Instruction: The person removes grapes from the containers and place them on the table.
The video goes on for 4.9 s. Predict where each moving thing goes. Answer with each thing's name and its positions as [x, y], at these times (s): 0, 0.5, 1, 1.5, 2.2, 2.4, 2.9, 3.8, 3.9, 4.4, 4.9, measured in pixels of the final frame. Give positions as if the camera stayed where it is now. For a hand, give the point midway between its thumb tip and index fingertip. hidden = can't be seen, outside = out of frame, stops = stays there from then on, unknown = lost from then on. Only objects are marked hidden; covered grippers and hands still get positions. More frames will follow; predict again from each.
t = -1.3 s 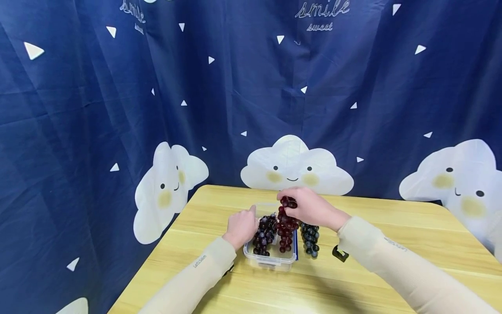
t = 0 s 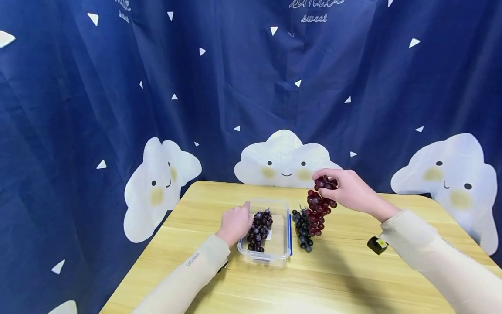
bunch of red grapes: [319, 205] [334, 212] [345, 219] [344, 224] [339, 219] [337, 217] stops
right hand: [317, 186] [331, 192] [339, 201] [338, 205] [333, 198] [330, 198] [325, 195] [322, 193] [322, 193] [322, 193] [326, 200]

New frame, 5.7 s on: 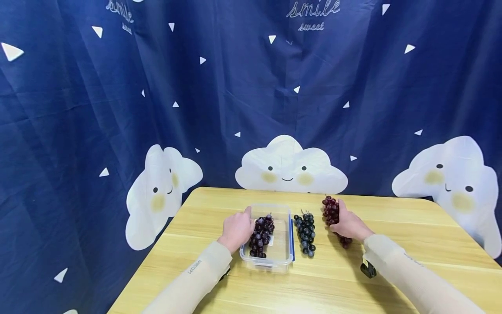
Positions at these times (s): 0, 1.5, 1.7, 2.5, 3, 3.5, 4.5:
bunch of red grapes: [335, 219] [330, 228] [330, 229] [331, 225] stops
right hand: [336, 214] [332, 225] [330, 220] [328, 216] [328, 211] [309, 211] [274, 210]

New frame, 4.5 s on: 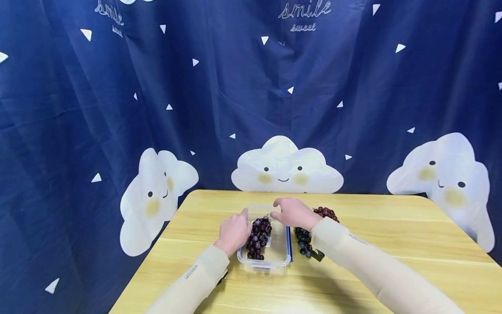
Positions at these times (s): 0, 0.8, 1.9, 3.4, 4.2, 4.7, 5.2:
right hand: [271, 211] [259, 216] [254, 225] [259, 230] [260, 228] [259, 224] [259, 221]

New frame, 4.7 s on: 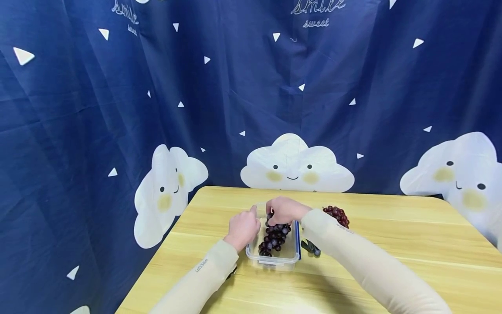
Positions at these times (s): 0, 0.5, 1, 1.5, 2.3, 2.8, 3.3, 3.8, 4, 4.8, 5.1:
bunch of dark purple grapes: [275, 235] [276, 233] [278, 228] [280, 223] [290, 204] [303, 195] [325, 200] [351, 206] [358, 210] [381, 227] [380, 228]
right hand: [268, 222] [268, 218] [271, 211] [273, 204] [284, 185] [298, 176] [320, 180] [345, 187] [352, 191] [376, 206] [376, 207]

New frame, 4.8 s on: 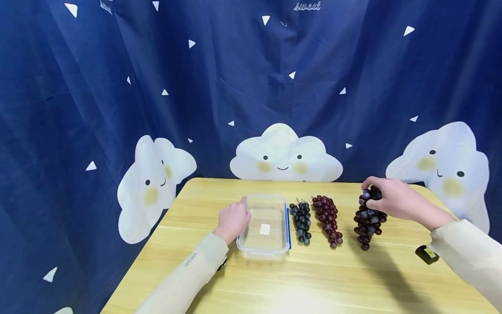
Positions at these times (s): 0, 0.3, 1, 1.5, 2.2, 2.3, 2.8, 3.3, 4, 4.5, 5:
bunch of dark purple grapes: [369, 217] [368, 218] [362, 215] [356, 211] [356, 212] [357, 212] [355, 213] [355, 212] [354, 211] [358, 211] [360, 214]
right hand: [365, 197] [365, 198] [357, 193] [349, 190] [350, 191] [350, 191] [349, 191] [345, 192] [349, 199] [350, 200] [353, 205]

